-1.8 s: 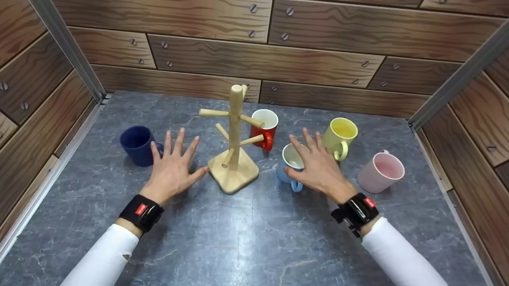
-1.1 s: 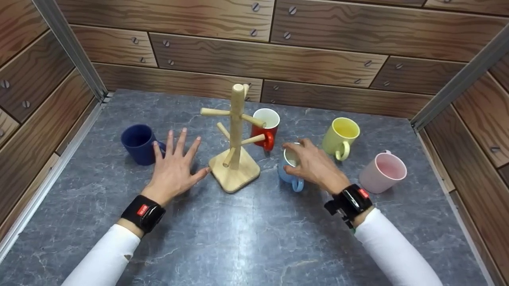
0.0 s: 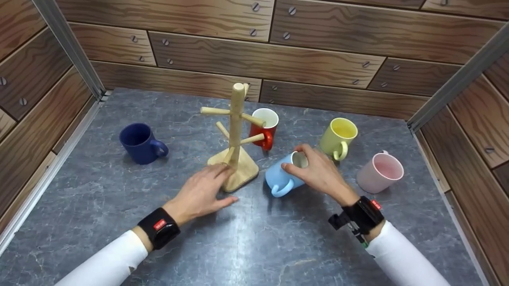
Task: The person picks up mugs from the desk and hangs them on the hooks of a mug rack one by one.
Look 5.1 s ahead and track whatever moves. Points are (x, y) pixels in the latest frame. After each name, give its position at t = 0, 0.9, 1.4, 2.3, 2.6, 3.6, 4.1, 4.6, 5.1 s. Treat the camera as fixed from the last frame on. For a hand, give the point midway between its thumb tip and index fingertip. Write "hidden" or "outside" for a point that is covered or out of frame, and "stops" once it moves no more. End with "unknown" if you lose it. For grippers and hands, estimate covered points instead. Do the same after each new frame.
light blue mug: (285, 175) (269, 180) (265, 180) (247, 181) (242, 177) (236, 170) (236, 172) (234, 173) (229, 173)
left hand: (244, 186) (267, 187) (262, 187) (243, 185) (238, 181) (233, 173) (230, 175) (229, 172) (223, 161)
right hand: (295, 161) (284, 165) (280, 165) (268, 169) (264, 166) (259, 161) (258, 163) (258, 164) (271, 152)

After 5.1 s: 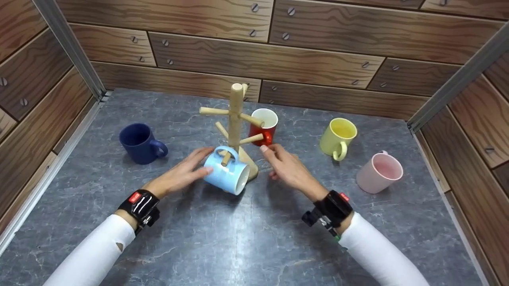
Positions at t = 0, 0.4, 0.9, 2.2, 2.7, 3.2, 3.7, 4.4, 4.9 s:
wooden mug rack: (235, 141) (235, 141) (235, 141) (241, 143) (249, 145) stops
left hand: (222, 161) (211, 143) (217, 141) (251, 134) (259, 139) (247, 133) (216, 138) (210, 150) (211, 158)
right hand: (270, 152) (286, 148) (305, 144) (323, 151) (324, 154) (313, 146) (298, 135) (278, 123) (267, 119)

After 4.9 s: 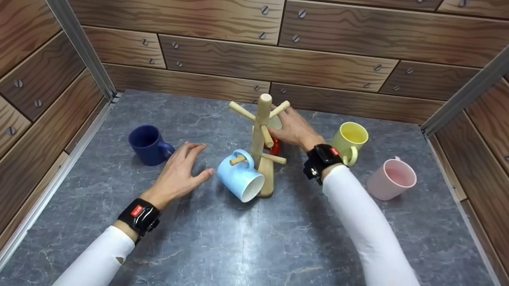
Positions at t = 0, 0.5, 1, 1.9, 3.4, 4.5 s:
red mug: (274, 135) (274, 138) (274, 138) (284, 137) (311, 176) (310, 180)
left hand: (219, 161) (221, 163) (220, 163) (220, 162) (227, 158) (303, 195)
right hand: (275, 122) (268, 126) (268, 132) (287, 126) (323, 162) (315, 164)

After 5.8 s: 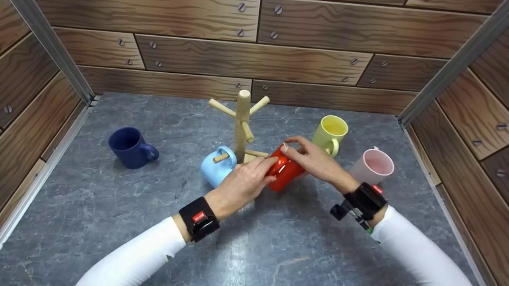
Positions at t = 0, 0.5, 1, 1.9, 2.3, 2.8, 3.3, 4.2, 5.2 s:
red mug: (285, 168) (277, 165) (272, 162) (267, 163) (264, 166) (262, 166) stops
left hand: (284, 173) (276, 166) (269, 165) (266, 159) (261, 156) (261, 158) (252, 159) (251, 136) (251, 136)
right hand: (288, 150) (280, 146) (275, 142) (271, 144) (267, 146) (266, 148) (278, 143) (288, 94) (251, 101)

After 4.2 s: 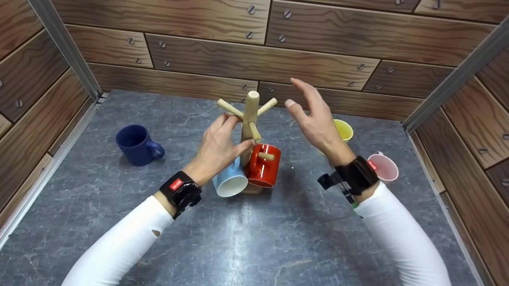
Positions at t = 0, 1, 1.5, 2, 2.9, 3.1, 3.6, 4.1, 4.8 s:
light blue mug: (229, 178) (229, 178) (235, 168) (243, 165) (265, 136) (261, 141) (255, 141) (278, 145) (282, 146)
wooden mug rack: (248, 141) (248, 142) (257, 143) (268, 143) (276, 144) (276, 144) (275, 145) (278, 148) (280, 148)
red mug: (264, 165) (264, 165) (269, 171) (272, 175) (264, 176) (265, 177) (265, 178) (258, 172) (257, 169)
left hand: (257, 137) (257, 137) (269, 136) (279, 133) (284, 136) (280, 146) (272, 170) (263, 162) (263, 152)
right hand: (296, 96) (259, 102) (271, 103) (284, 102) (295, 102) (294, 101) (293, 99) (297, 102) (308, 101)

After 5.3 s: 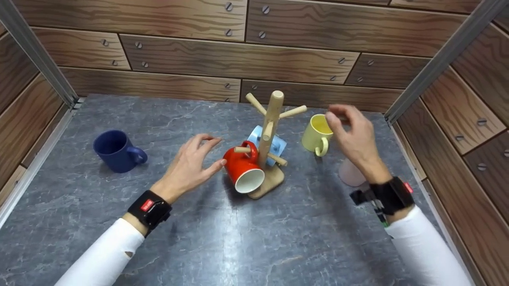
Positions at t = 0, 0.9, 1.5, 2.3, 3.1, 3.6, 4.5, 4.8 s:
pink mug: (352, 172) (352, 172) (349, 168) (350, 170) (351, 166) (351, 173) (321, 182) (314, 185)
left hand: (232, 153) (218, 156) (209, 158) (208, 160) (214, 161) (219, 159) (239, 160) (251, 164)
right hand: (334, 116) (359, 151) (356, 152) (357, 157) (352, 157) (355, 156) (332, 162) (324, 167)

